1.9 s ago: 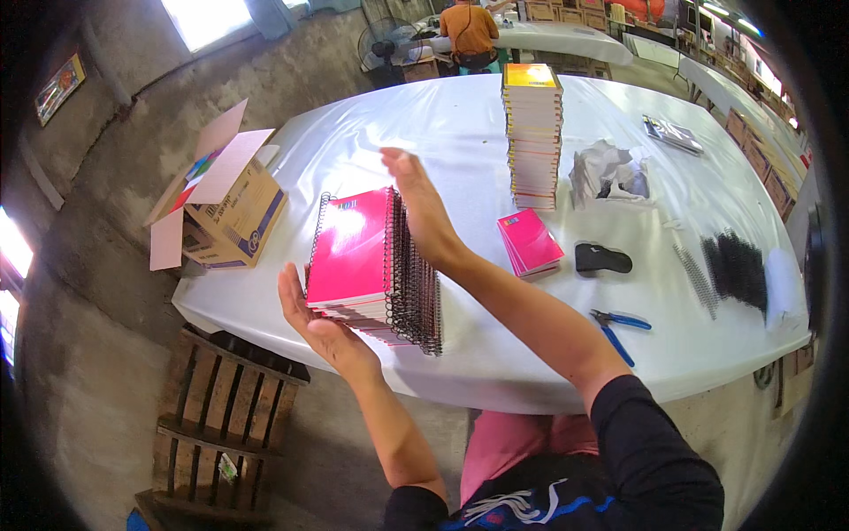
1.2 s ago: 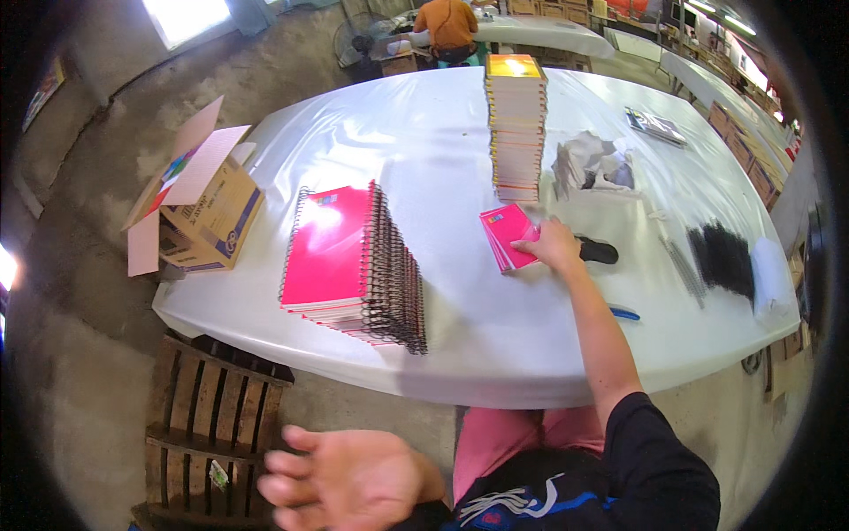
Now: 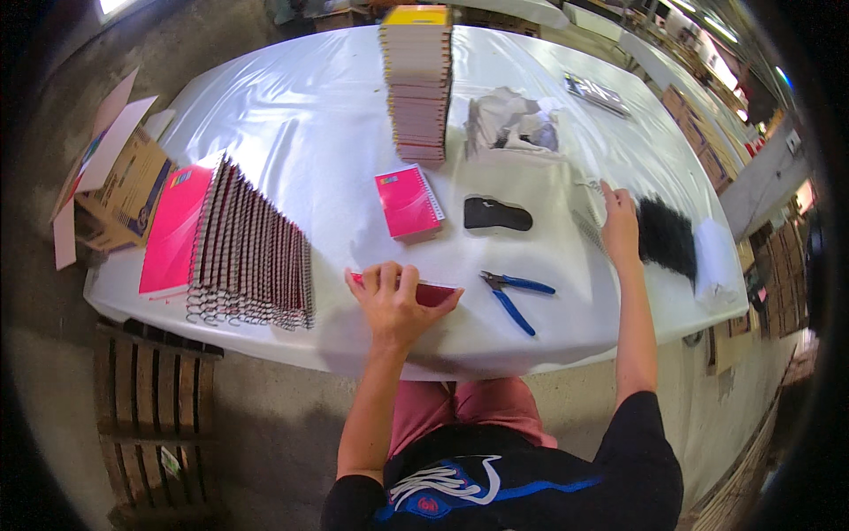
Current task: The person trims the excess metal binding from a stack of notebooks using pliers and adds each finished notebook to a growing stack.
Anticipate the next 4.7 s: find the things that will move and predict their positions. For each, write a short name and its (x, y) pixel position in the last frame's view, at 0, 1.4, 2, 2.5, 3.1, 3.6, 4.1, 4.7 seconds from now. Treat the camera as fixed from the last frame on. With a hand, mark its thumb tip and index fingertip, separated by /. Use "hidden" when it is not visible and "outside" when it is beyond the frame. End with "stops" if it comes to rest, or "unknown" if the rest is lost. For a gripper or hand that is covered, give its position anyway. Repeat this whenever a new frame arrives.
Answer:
blue-handled pliers: (511, 292) (511, 292) (511, 292) (511, 292) (511, 292) (511, 292) (497, 298) (424, 333)
black rubber pad: (497, 214) (497, 214) (483, 327) (441, 287) (415, 296) (395, 286) (523, 220) (523, 220)
pink notebook: (419, 292) (415, 308) (417, 314) (424, 311) (428, 311) (434, 310) (392, 297) (396, 271)
black spiral coil: (593, 199) (466, 301) (464, 318) (487, 311) (474, 311) (451, 304) (410, 271) (409, 269)
left hand: (452, 291)/(414, 281) (444, 312)/(418, 289) (444, 314)/(407, 304) (447, 314)/(405, 298) (431, 304)/(386, 278) (441, 311)/(384, 279) (409, 297)/(390, 280) (408, 304)/(394, 283)
right hand: (611, 210)/(602, 179) (480, 311)/(467, 296) (490, 307)/(473, 306) (476, 288)/(456, 283) (448, 285)/(422, 277) (437, 284)/(407, 274) (509, 312)/(515, 277) (435, 355)/(421, 321)

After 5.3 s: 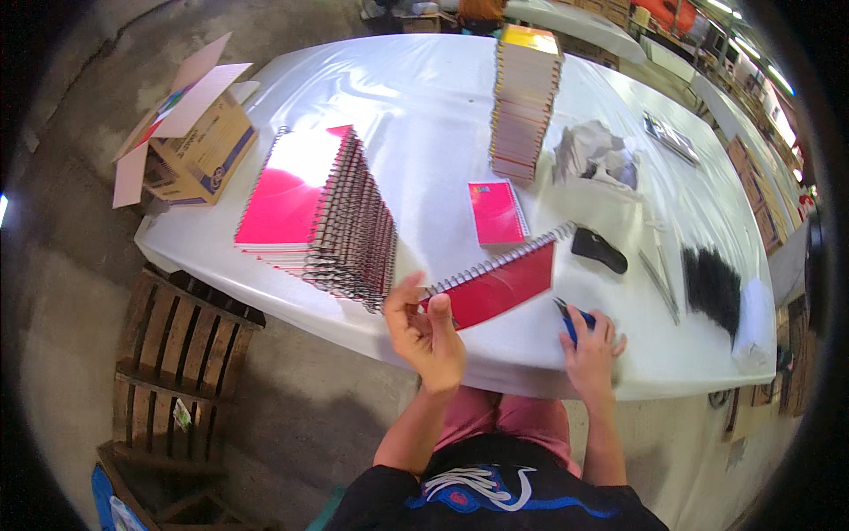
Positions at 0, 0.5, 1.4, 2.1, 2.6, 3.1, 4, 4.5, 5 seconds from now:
blue-handled pliers: (570, 319) (607, 316) stops
black rubber pad: (600, 250) (600, 250) (600, 250) (600, 250) (600, 250) (600, 250) (600, 250) (600, 250) (549, 336)
pink notebook: (494, 285) (392, 243) (288, 187) stops
pink notebook: (497, 212) (497, 212) (497, 212) (514, 280) (524, 301) (507, 310) (502, 313) (508, 323) (501, 325)
black spiral coil: (497, 262) (350, 175) (254, 180) stops
black spiral coil: (655, 283) (655, 283) (655, 283) (655, 283) (653, 262) (607, 294) (551, 318) (575, 335) (571, 348)
left hand: (443, 296)/(414, 275) (303, 318)/(278, 306) (191, 302)/(185, 253) (546, 321)/(539, 286) (546, 306)/(514, 293) (539, 314)/(502, 300) (533, 320)/(507, 295) (534, 330)/(505, 311) (526, 336)/(498, 320)
right hand: (550, 338)/(564, 302) (486, 159)/(473, 136) (433, 129)/(451, 97) (537, 301)/(542, 276) (655, 283)/(661, 259) (601, 299)/(597, 281) (555, 328)/(546, 297) (576, 286)/(568, 259) (557, 327)/(549, 320)

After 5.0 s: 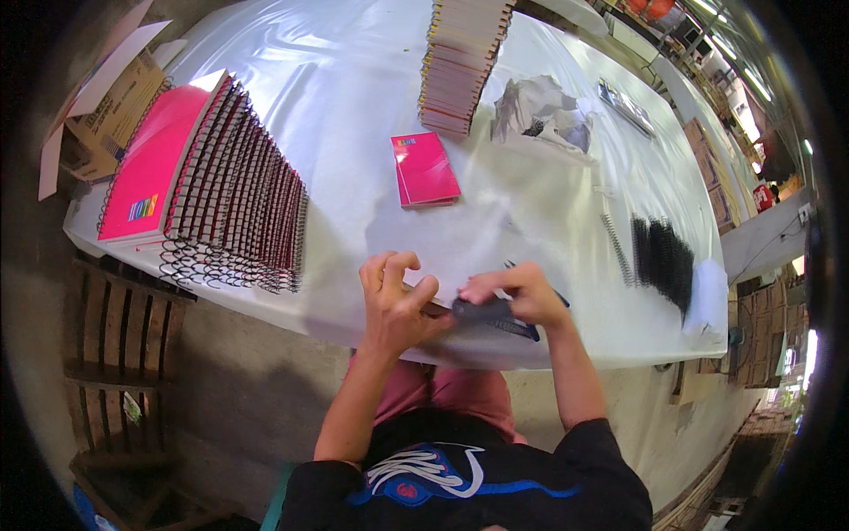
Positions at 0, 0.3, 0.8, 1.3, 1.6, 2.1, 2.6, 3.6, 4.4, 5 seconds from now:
blue-handled pliers: (531, 308) (531, 308) (531, 308) (531, 308) (531, 308) (524, 291) (447, 332) (508, 297) hidden hidden
black rubber pad: (486, 313) (479, 290) (510, 297) (441, 315) (417, 264) (544, 224) stops
pink notebook: (428, 303) (437, 310) (434, 297) (409, 279) (441, 295) (437, 270) (402, 269) (406, 253) outside (197, 140)
black spiral coil: (511, 325) (494, 319) (485, 316) (500, 324) (460, 296) (443, 262) (416, 257) (412, 232) outside (213, 142)
left hand: (459, 311)/(425, 293) (459, 314)/(429, 292) (458, 314)/(417, 275) (439, 289)/(388, 255) (458, 304)/(391, 256) (416, 279)/(410, 262) (397, 280)/(313, 254) (371, 270)/(287, 241) (91, 278)/(76, 230) (127, 224)/(121, 181)
right hand: (495, 302)/(485, 295) (495, 287)/(482, 277) (489, 292)/(471, 280) (455, 298)/(433, 290) (450, 271)/(421, 259) (531, 307)/(542, 277) (445, 349)/(446, 309) (499, 312)/(509, 282) unknown

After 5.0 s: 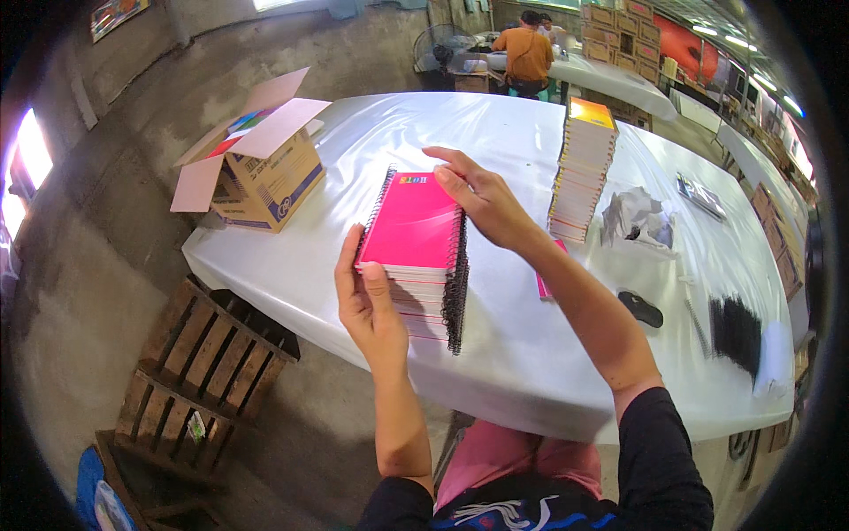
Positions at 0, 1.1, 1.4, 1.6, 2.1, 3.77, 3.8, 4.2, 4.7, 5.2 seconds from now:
black rubber pad: (641, 309) (641, 309) (641, 309) (641, 309) (641, 309) (626, 366) (608, 368) (596, 360) (586, 332) (597, 330)
pink notebook: (547, 277) (560, 355) (555, 363) (549, 361) (550, 359) (560, 367) stops
black spiral coil: hidden (701, 316) (688, 307) (698, 300) (606, 347) (614, 368) (614, 369) (616, 376) (599, 364) (587, 360)
left hand: (372, 261)/(353, 229) (593, 362)/(567, 343) (581, 364)/(562, 353) (575, 361)/(561, 348) (581, 363)/(560, 353) (580, 375)/(558, 356) (580, 375)/(558, 355) (581, 372)/(558, 355) (576, 373)/(551, 346) (575, 372)/(533, 331)
right hand: (441, 173)/(428, 153) (613, 364)/(614, 334) (687, 322)/(692, 307) (704, 315)/(702, 293) (603, 361)/(598, 348) (618, 360)/(614, 348) (612, 370)/(608, 360) (607, 360)/(597, 350) (603, 348)/(592, 338) (588, 347)/(582, 327)

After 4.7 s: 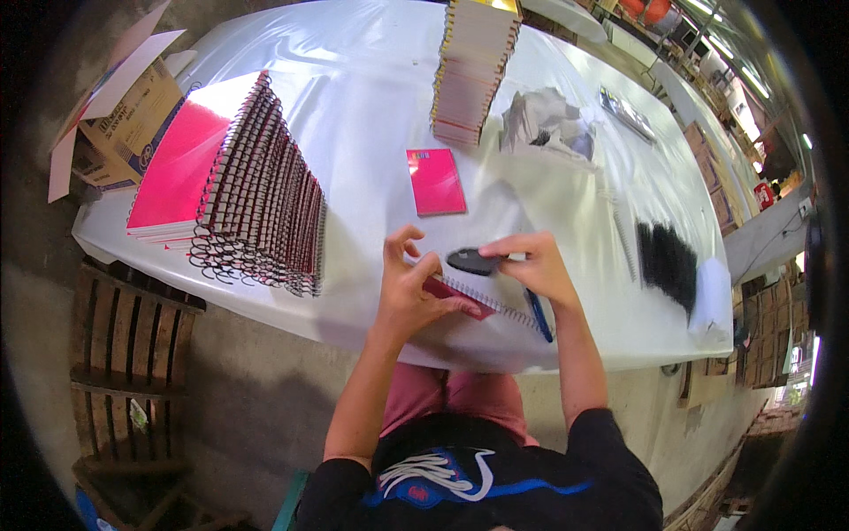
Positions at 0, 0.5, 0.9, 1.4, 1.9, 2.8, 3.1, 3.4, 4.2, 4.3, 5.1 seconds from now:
blue-handled pliers: (539, 313) (539, 313) (539, 313) (539, 313) (526, 308) (521, 291) (528, 293) (536, 296) (564, 306) stops
black rubber pad: (474, 262) (487, 264) (433, 266) (537, 221) (548, 225) stops
pink notebook: (456, 297) (452, 298) (458, 301) (454, 295) (439, 252) (436, 250) (467, 290) (178, 117) (186, 149) (186, 150) (176, 152)
pink notebook: (435, 182) (435, 182) (435, 182) (435, 182) (435, 182) (435, 182) (435, 182) (435, 182) (435, 182) (435, 182) (411, 190)
black spiral coil: (494, 304) (476, 300) (482, 301) (468, 279) (456, 240) (442, 218) (476, 263) (103, 109) (141, 150) stops
left hand: (470, 305)/(433, 275) (468, 305)/(411, 257) (465, 308)/(413, 258) (432, 274)/(417, 273) (431, 272)/(419, 247) (385, 252)/(343, 221) (351, 306)/(343, 263) (85, 305)/(70, 240) (163, 209)/(141, 171) (163, 209)/(137, 173) (414, 402)/(343, 374)
right hand: (502, 276)/(486, 265) (481, 277)/(469, 254) (460, 272)/(441, 256) (550, 249)/(551, 217) (501, 320)/(513, 283) (507, 311)/(520, 279) (548, 333)/(542, 240) (274, 15)/outside (236, 49)/(232, 76) (234, 49)/(231, 77) (413, 211)/(438, 172)

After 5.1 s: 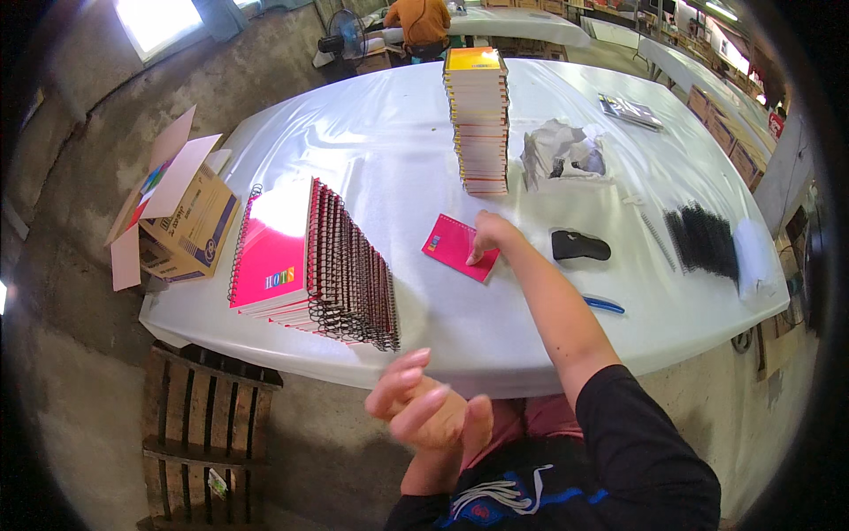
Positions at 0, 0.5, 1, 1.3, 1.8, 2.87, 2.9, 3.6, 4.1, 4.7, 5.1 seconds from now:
black rubber pad: (580, 246) (580, 246) (580, 246) (580, 246) (580, 246) (582, 257) (584, 266) (573, 320) (525, 333) (502, 335) (501, 288)
pink notebook: (460, 247) (509, 317) (502, 330) (495, 328) (493, 328) (503, 334) (503, 335) (508, 335) (490, 325) (503, 335) (510, 331)
black spiral coil: (659, 243) (659, 243) (619, 238) (542, 312) (538, 317) (560, 335) (561, 335) (544, 333) (566, 337) (550, 334) (514, 321)
left hand: (487, 403)/(431, 386) (538, 329)/(512, 303) (528, 324)/(499, 322) (526, 323)/(499, 319) (531, 326)/(500, 319) (531, 334)/(493, 328) (531, 335)/(492, 329) (525, 336)/(495, 326) (524, 336)/(484, 317) (503, 324)/(457, 307) (513, 328)/(469, 309)
right hand: (466, 265)/(480, 225) (561, 332)/(548, 304) (619, 248)/(611, 224) (563, 319)/(535, 310) (559, 318)/(529, 312) (580, 274)/(569, 261) (576, 279)/(565, 268) (552, 325)/(536, 321) (545, 316)/(520, 313) (514, 309)/(490, 309) (520, 290)/(500, 278)

